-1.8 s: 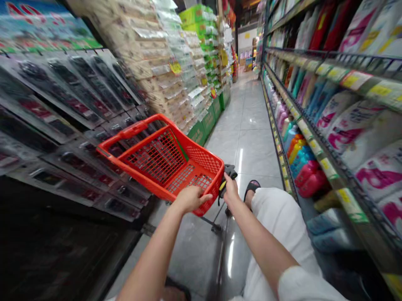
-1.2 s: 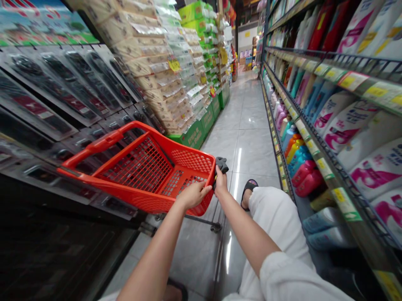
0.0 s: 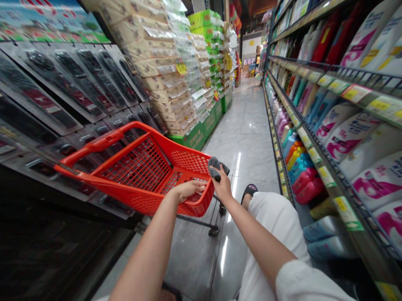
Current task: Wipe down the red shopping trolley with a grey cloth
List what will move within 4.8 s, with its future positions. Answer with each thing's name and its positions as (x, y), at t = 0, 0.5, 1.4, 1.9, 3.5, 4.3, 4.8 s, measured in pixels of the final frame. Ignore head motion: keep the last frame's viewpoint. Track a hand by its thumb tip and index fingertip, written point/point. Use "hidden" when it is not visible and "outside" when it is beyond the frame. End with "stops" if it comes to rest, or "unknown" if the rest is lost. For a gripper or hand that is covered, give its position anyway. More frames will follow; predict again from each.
red shopping trolley: (150, 171) (148, 171) (140, 176) (139, 181) (139, 180) (139, 177) (137, 177)
grey cloth: (217, 168) (215, 170) (211, 174) (214, 164) (212, 189) (213, 177) (210, 170)
left hand: (209, 191)/(210, 189) (209, 187)/(207, 191) (205, 188)/(200, 192) (201, 191)/(198, 194) (205, 188)/(200, 193) (207, 183)/(203, 188) (208, 181)/(201, 188)

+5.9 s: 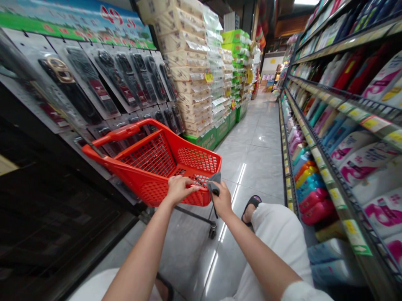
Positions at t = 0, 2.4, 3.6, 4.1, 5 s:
grey cloth: (214, 183) (226, 176) (222, 189) (221, 191) (229, 168)
left hand: (200, 188)/(194, 188) (211, 188)/(207, 191) (214, 183)/(211, 186) (214, 181)/(212, 184) (218, 181)/(215, 184)
right hand: (212, 191)/(208, 182) (221, 175)/(220, 174) (217, 188)/(217, 185) (216, 192)/(216, 188) (225, 174)/(224, 168)

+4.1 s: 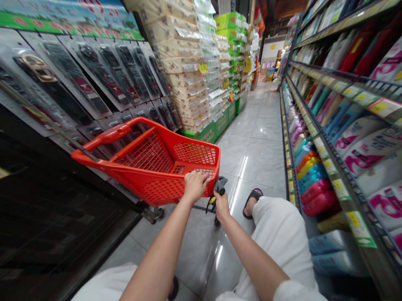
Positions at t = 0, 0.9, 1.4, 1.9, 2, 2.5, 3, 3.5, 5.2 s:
red shopping trolley: (156, 165) (158, 164) (158, 165) (158, 168) (156, 169) (153, 171) (146, 178) (146, 180) (145, 184)
grey cloth: (219, 186) (227, 163) (228, 169) (235, 176) (233, 170) (226, 161) (224, 155) (224, 169) (227, 170)
left hand: (211, 178)/(209, 180) (215, 177)/(212, 181) (219, 174)/(217, 177) (220, 173)/(221, 172) (210, 173)/(211, 171) (181, 171)/(174, 176) (178, 178)/(172, 185) (184, 175)/(178, 182) (191, 176)/(184, 183)
right hand: (213, 189)/(213, 184) (223, 169)/(221, 163) (223, 175)/(222, 168) (230, 180)/(229, 173) (228, 177)/(227, 168) (221, 167)/(218, 159) (224, 161)/(221, 158) (213, 179)/(209, 164) (219, 173)/(223, 165)

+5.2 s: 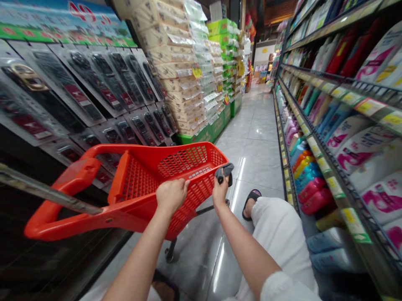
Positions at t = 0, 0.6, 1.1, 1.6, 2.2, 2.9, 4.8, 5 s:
grey cloth: (224, 173) (233, 167) (233, 166) (234, 177) (228, 190) (233, 176) hidden hidden
left hand: (188, 181)/(181, 188) (186, 186)/(180, 194) (186, 185)/(180, 192) (187, 186)/(180, 193) (187, 185)/(179, 194) (189, 183)/(182, 192) (198, 180)/(193, 187) (198, 180)/(193, 188)
right hand: (216, 176)/(220, 168) (229, 168)/(228, 165) (230, 168)/(229, 167) (231, 175)/(231, 175) (229, 180)/(229, 182) (230, 179)/(230, 177) unknown

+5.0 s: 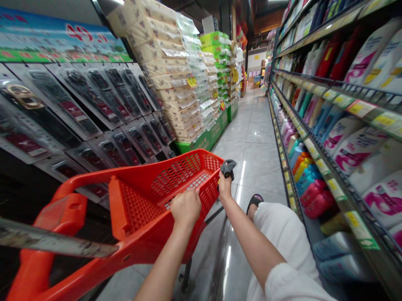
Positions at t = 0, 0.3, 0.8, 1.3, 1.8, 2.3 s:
grey cloth: hidden (224, 168) (205, 185) (218, 175) (208, 184) (228, 176)
left hand: (196, 190)/(191, 198) (193, 193)/(190, 195) (180, 198)/(178, 206) (182, 196)/(182, 205) stops

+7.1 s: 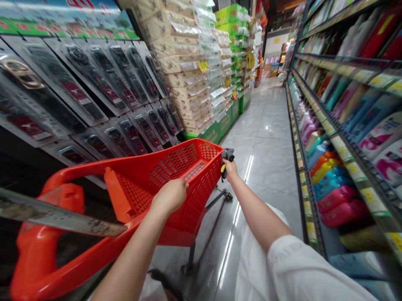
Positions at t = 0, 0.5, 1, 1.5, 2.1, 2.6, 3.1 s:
grey cloth: hidden (227, 172) (219, 190) (232, 168) (228, 156) (214, 169) (201, 181)
left hand: (186, 185)/(184, 193) (187, 185)/(186, 193) (186, 185)/(185, 193) (188, 188)/(187, 197) (188, 188)/(187, 195) (191, 178)/(186, 196) (189, 172)/(184, 194)

